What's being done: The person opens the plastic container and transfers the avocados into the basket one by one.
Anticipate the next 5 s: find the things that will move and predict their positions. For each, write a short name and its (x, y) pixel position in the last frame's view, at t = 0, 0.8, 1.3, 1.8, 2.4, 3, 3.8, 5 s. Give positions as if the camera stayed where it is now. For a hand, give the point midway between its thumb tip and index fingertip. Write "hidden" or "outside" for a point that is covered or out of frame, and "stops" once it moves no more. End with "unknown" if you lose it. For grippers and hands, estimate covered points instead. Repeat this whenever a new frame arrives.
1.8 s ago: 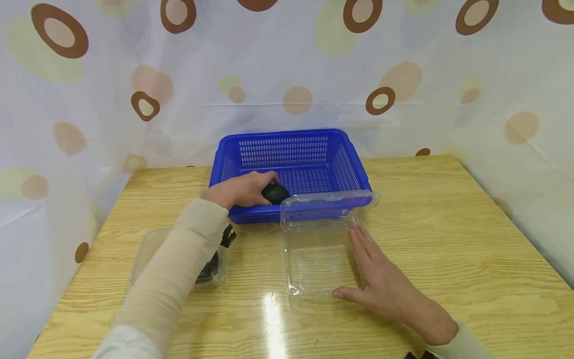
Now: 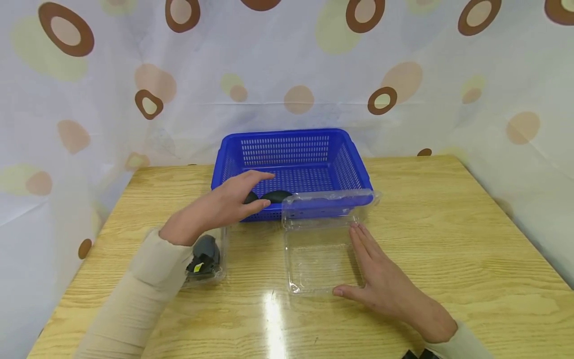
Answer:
clear plastic clamshell container: (322, 243) (322, 243) (322, 243) (323, 244) (334, 244) (355, 245) (393, 243) (411, 227)
left hand: (280, 189) (280, 226) (302, 256) (306, 261) (315, 260) (335, 256) (371, 254) (389, 239)

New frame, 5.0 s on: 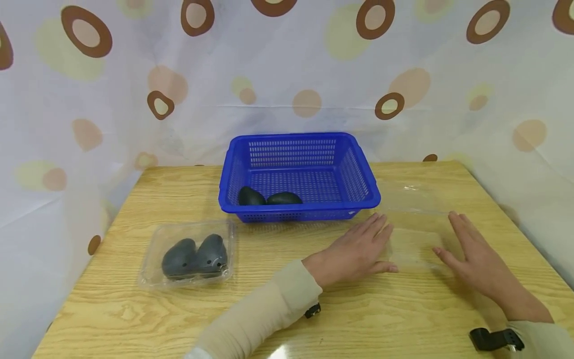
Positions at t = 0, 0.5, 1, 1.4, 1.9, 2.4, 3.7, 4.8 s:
clear plastic clamshell container: (418, 230) (414, 217) stops
clear plastic clamshell container: (189, 253) (189, 253) (189, 253) (189, 253) (189, 253) (189, 253) (196, 253) (230, 252)
dark green avocado: (179, 258) (179, 258) (179, 258) (179, 258) (179, 258) hidden (186, 258) (219, 256)
dark green avocado: (212, 254) (212, 254) (212, 254) (212, 254) (212, 254) (212, 254) (213, 256) (245, 255)
left hand: (395, 243) (370, 242) (350, 239) (321, 232) unknown
right hand: (444, 227) (441, 222) (424, 221) (394, 225) (350, 233) (308, 251) (223, 259) (256, 259)

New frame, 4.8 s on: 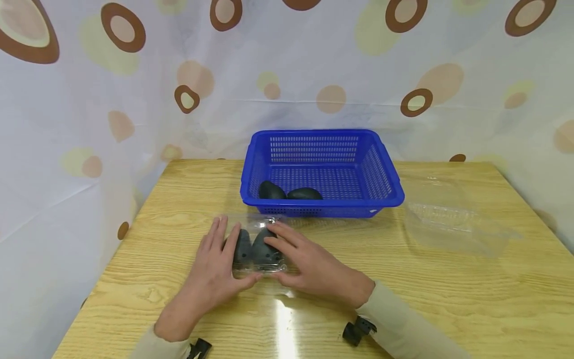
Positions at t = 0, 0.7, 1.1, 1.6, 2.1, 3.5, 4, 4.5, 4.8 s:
clear plastic clamshell container: (251, 245) (277, 246) (289, 246) (301, 245) stops
dark green avocado: (240, 248) (265, 249) (277, 249) (289, 246) (290, 245) (300, 244) stops
dark green avocado: (265, 248) (291, 250) (303, 249) (317, 248) (318, 247) (330, 246) stops
left hand: (257, 246) (280, 250) (294, 252) (307, 252) (305, 252) (278, 246) (315, 253) (320, 256) (314, 258)
right hand: (276, 253) (299, 256) (312, 256) (327, 255) (329, 254) (330, 257) (330, 257) (330, 255) (342, 248)

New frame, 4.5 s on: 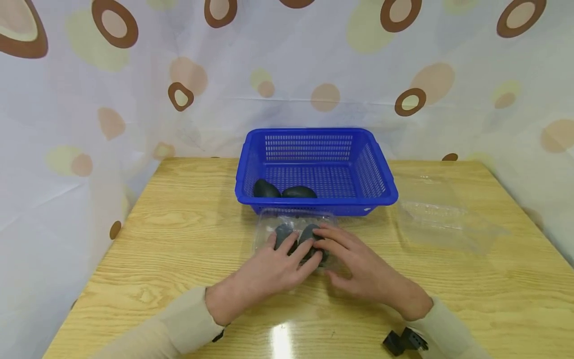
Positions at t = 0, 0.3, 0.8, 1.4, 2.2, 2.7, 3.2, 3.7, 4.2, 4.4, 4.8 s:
clear plastic clamshell container: (296, 241) (299, 242) (300, 241) (300, 241) (305, 242) stops
dark green avocado: (283, 241) (283, 241) (283, 241) (283, 241) (283, 241) (283, 241) (283, 241) (283, 241) (283, 241) (283, 241) (297, 249)
dark green avocado: (312, 244) (312, 244) (312, 244) (312, 244) (312, 244) (312, 244) (312, 244) (312, 244) (312, 244) (312, 244) (330, 249)
left hand: (314, 254) (308, 257) (305, 255) (302, 251) (305, 252) (319, 252) (326, 245) (312, 245) (303, 233) (295, 226) (287, 206)
right hand: (324, 253) (336, 246) (342, 243) (347, 244) (347, 246) (344, 245) (345, 248) (346, 248) stops

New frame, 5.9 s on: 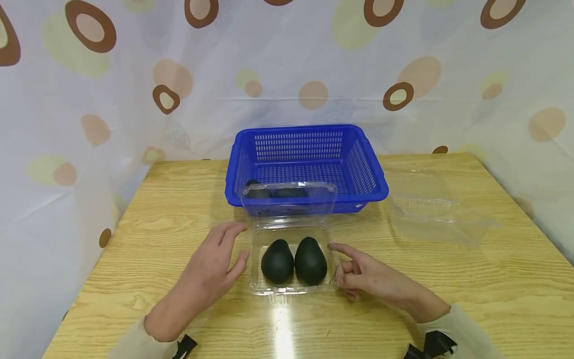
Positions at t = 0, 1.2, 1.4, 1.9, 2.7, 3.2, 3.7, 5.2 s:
clear plastic clamshell container: (292, 243) (269, 243) stops
dark green avocado: (277, 262) (252, 262) (246, 259) stops
dark green avocado: (310, 261) (284, 262) (283, 259) (283, 259) (282, 264) stops
left hand: (254, 236) (260, 256) stops
right hand: (335, 259) (313, 261) (317, 256) (297, 244) (282, 257) (285, 257) (283, 262) (278, 257)

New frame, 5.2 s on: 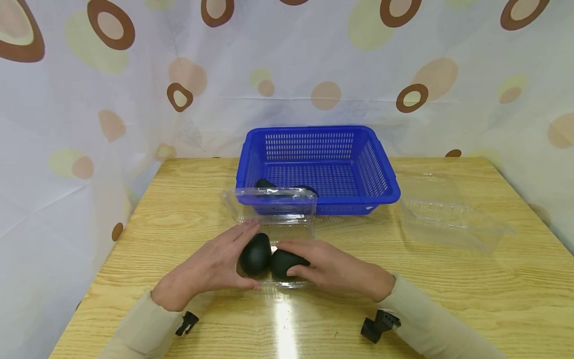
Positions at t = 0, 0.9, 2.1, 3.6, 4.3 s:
dark green avocado: (291, 264) (306, 251) (345, 213) (337, 182) (334, 186)
right hand: (287, 256) (304, 244) (345, 207) (337, 175) (332, 183)

